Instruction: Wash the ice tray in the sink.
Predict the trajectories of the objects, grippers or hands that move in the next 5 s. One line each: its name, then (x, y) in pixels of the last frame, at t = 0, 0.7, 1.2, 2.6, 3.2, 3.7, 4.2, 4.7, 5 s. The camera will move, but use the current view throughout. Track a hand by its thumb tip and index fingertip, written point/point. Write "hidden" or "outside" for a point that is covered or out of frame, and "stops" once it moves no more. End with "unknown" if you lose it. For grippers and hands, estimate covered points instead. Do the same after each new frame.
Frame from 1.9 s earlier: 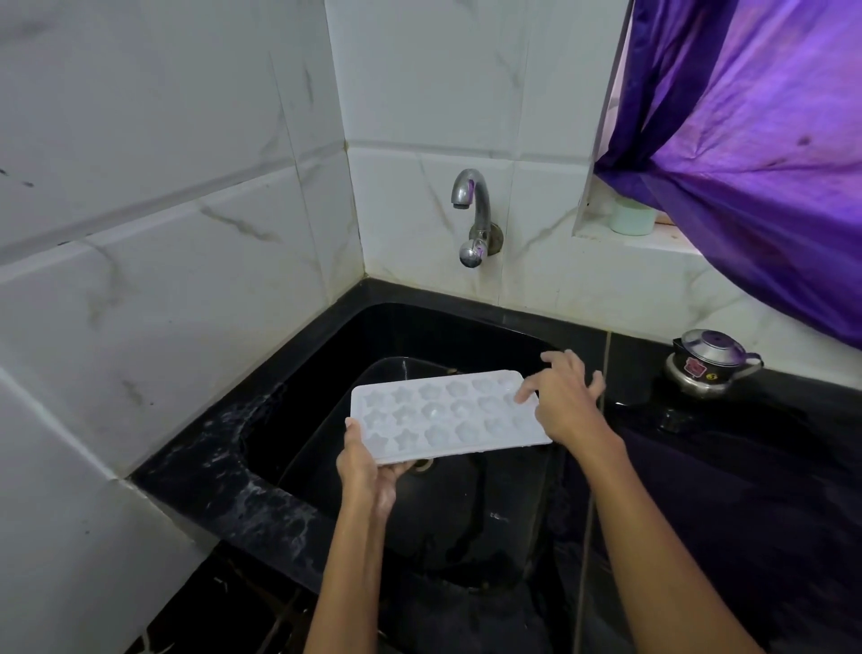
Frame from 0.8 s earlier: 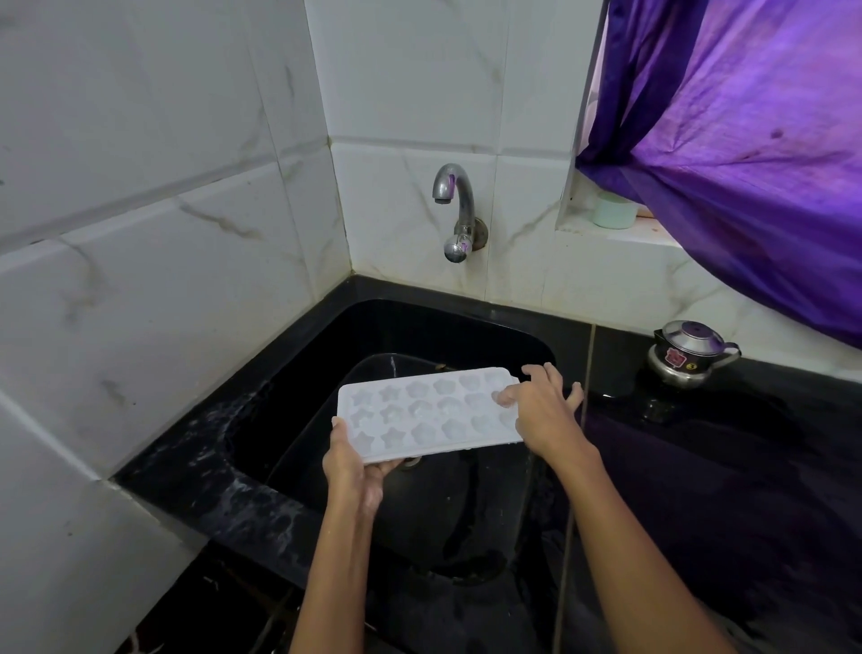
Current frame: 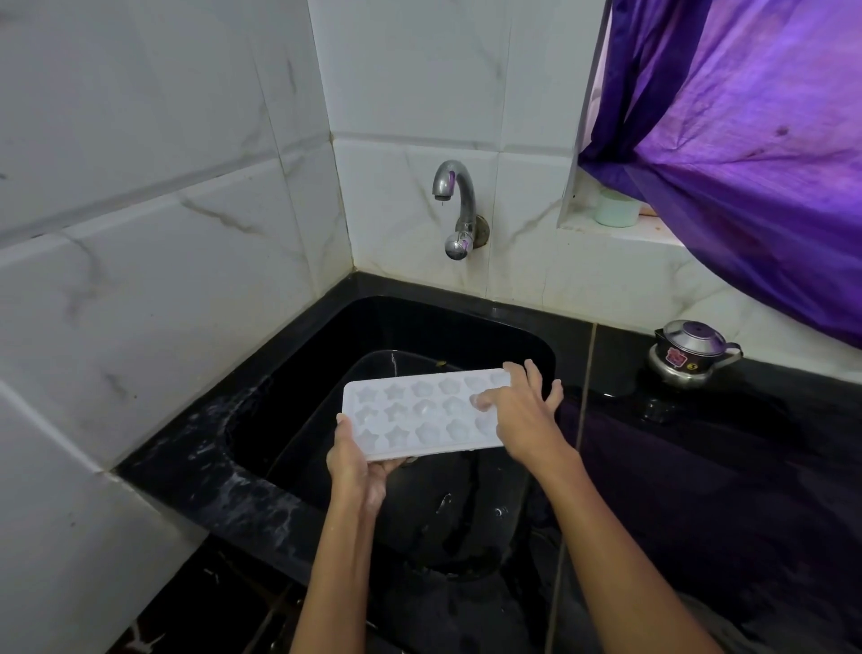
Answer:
white ice tray: (439, 413) (444, 411) (446, 411) (450, 410) (454, 410) stops
left hand: (348, 411)/(376, 414) (352, 410)/(383, 414) (355, 408)/(385, 413) (358, 408)/(389, 413) stops
right hand: (524, 424)/(474, 394) (523, 421)/(483, 406) (505, 419)/(462, 396) (492, 413)/(459, 387) (482, 422)/(432, 401) (482, 423)/(433, 399) (480, 421)/(434, 402) (437, 413)/(406, 401) (434, 413)/(406, 402)

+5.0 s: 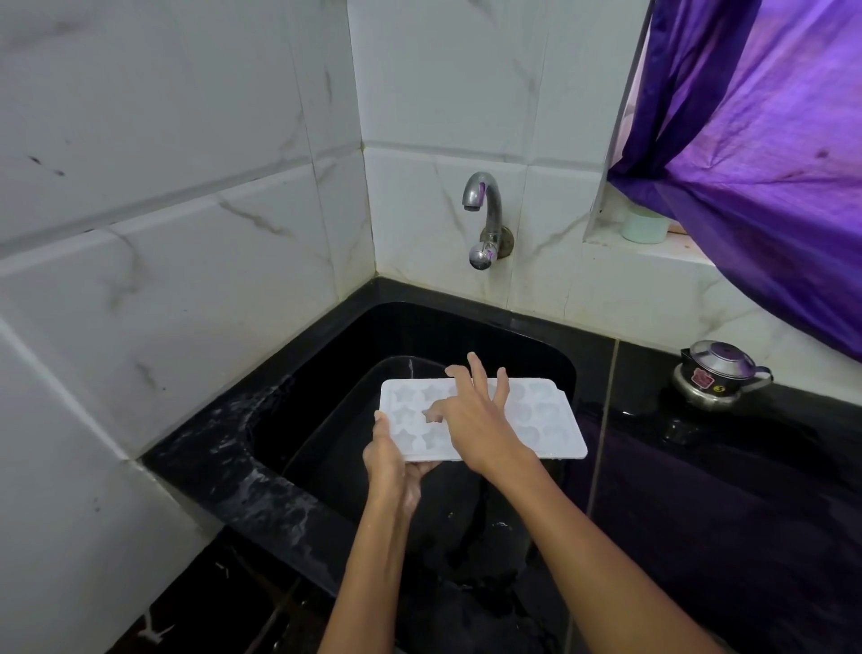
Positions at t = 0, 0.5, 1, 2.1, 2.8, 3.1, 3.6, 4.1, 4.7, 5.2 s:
white ice tray: (480, 418) (480, 419) (473, 420) (448, 408) (451, 410) (453, 409) (455, 411) (460, 412) (463, 412) (467, 415)
left hand: (385, 411)/(415, 415) (384, 411)/(416, 416) (377, 413)/(408, 416) (355, 403)/(383, 405) (359, 403)/(385, 405) (361, 404)/(386, 406) (362, 407)/(390, 409) (367, 406)/(393, 409) stops
right hand: (455, 421)/(427, 409) (453, 421)/(430, 412) (406, 427)/(387, 412) (579, 420)/(526, 398) (561, 440)/(518, 415) (554, 433)/(522, 417) (571, 441)/(530, 408) (551, 451)/(501, 423) (553, 448)/(506, 425) (552, 454)/(511, 440)

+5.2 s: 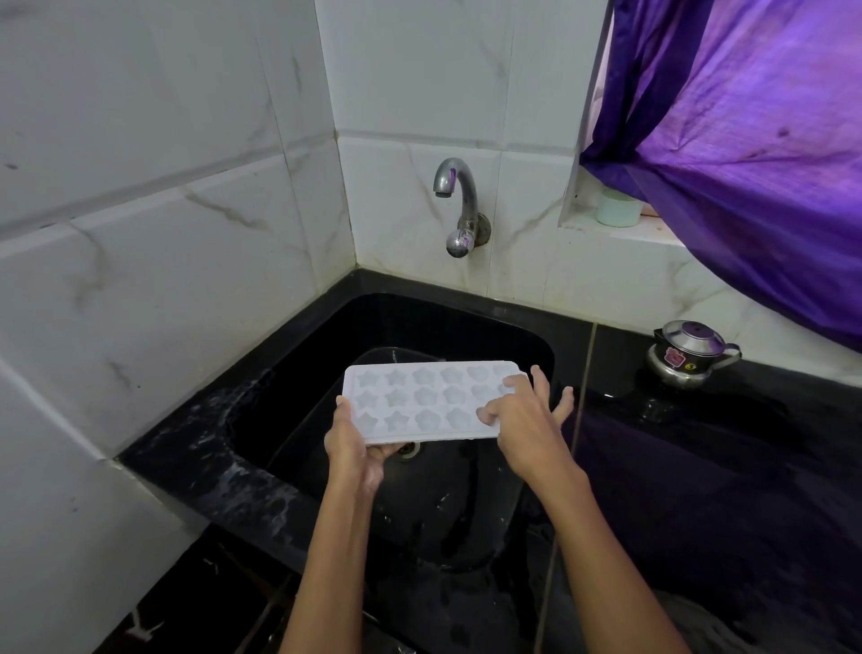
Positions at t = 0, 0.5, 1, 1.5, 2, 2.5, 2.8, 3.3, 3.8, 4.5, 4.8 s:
white ice tray: (443, 401) (447, 399) (449, 398) (447, 398) (449, 397) (456, 395) stops
left hand: (348, 394)/(375, 398) (352, 394)/(381, 398) (353, 394)/(382, 399) (352, 393)/(382, 397) (354, 392)/(384, 398) (363, 389)/(395, 397) stops
right hand: (526, 435)/(487, 423) (508, 436)/(453, 406) (506, 433)/(462, 410) (509, 435)/(458, 409) (506, 428)/(465, 395) (487, 433)/(434, 407) (486, 437)/(434, 409) (484, 434)/(434, 407) (487, 432)/(437, 411) (452, 433)/(407, 409) (451, 431)/(409, 408)

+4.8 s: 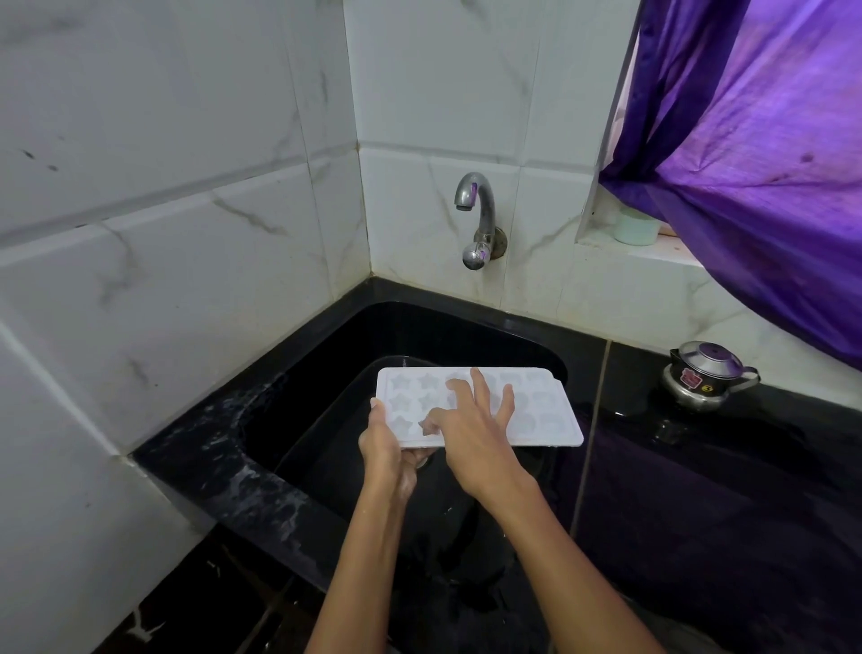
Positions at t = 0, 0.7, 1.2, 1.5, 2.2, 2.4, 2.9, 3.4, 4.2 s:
white ice tray: (475, 406) (478, 406) (479, 405) (477, 405) (466, 415) (475, 422) (492, 430) (484, 467) (468, 426)
left hand: (379, 399)/(411, 404) (382, 398)/(415, 403) (383, 398)/(415, 402) (382, 399)/(414, 405) (373, 405)/(402, 410) (388, 418)/(406, 428) (418, 466)/(425, 467) (438, 482)/(440, 491) (422, 440)/(423, 457)
right hand: (464, 443)/(423, 418) (417, 437)/(396, 409) (408, 440)/(391, 420) (409, 440)/(390, 418) (535, 401)/(527, 421) (546, 405)/(539, 420) (548, 399)/(545, 399) (493, 446)/(501, 405) (482, 421)/(488, 384)

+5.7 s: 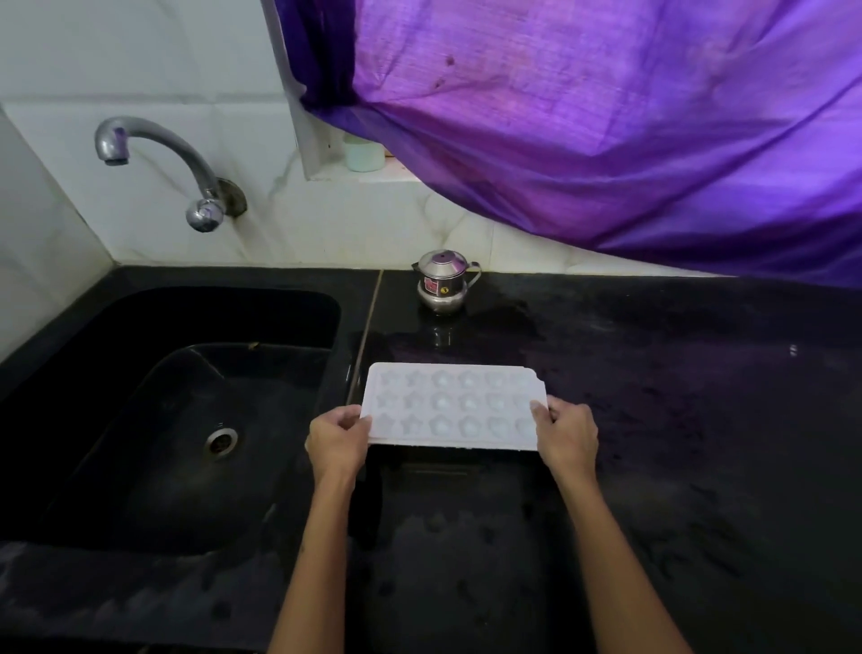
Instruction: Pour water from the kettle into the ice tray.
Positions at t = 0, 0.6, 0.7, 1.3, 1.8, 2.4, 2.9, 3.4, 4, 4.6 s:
small steel kettle: (443, 282) (443, 282) (443, 282) (448, 286) (532, 294) (577, 364) (576, 370) (574, 372) (566, 364) (551, 369)
left hand: (363, 419)/(360, 410) (393, 334)/(382, 331) (411, 309)/(400, 307) (437, 300)/(422, 297) (504, 329)/(486, 315) (576, 408)/(565, 379) (581, 412)/(570, 388) (581, 414)/(570, 389) (559, 408)/(555, 376) (547, 414)/(544, 388)
right hand: (539, 401)/(551, 428) (498, 302)/(509, 301) (483, 272)/(493, 276) (460, 276)/(467, 295) (551, 273)/(561, 298) (593, 337)/(605, 350) (585, 338)/(599, 346) (585, 339)/(598, 347) (587, 333)/(597, 351) (561, 332)/(575, 343)

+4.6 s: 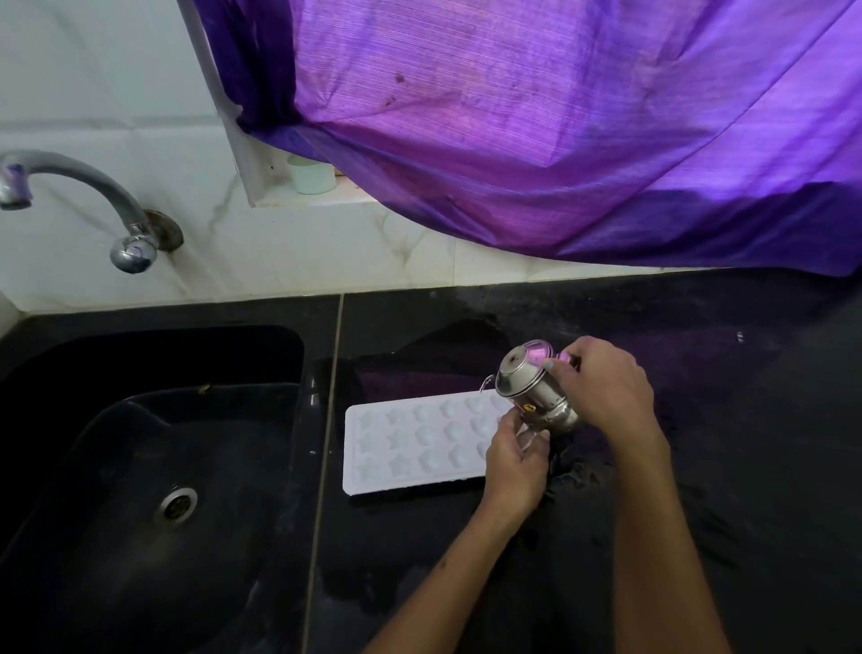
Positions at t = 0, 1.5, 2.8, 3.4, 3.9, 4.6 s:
small steel kettle: (537, 387) (508, 389) (480, 390) (470, 396) (472, 392) (444, 392)
left hand: (539, 434)/(531, 406) (515, 428)/(507, 401) (494, 426)/(483, 397) (490, 431)/(476, 403) (478, 428)/(463, 397) (460, 430)/(452, 400)
right hand: (547, 351)/(560, 359) (517, 355)/(531, 362) (491, 351)/(506, 360) (484, 357)/(493, 358) (487, 354)/(499, 360) (455, 355)/(468, 351)

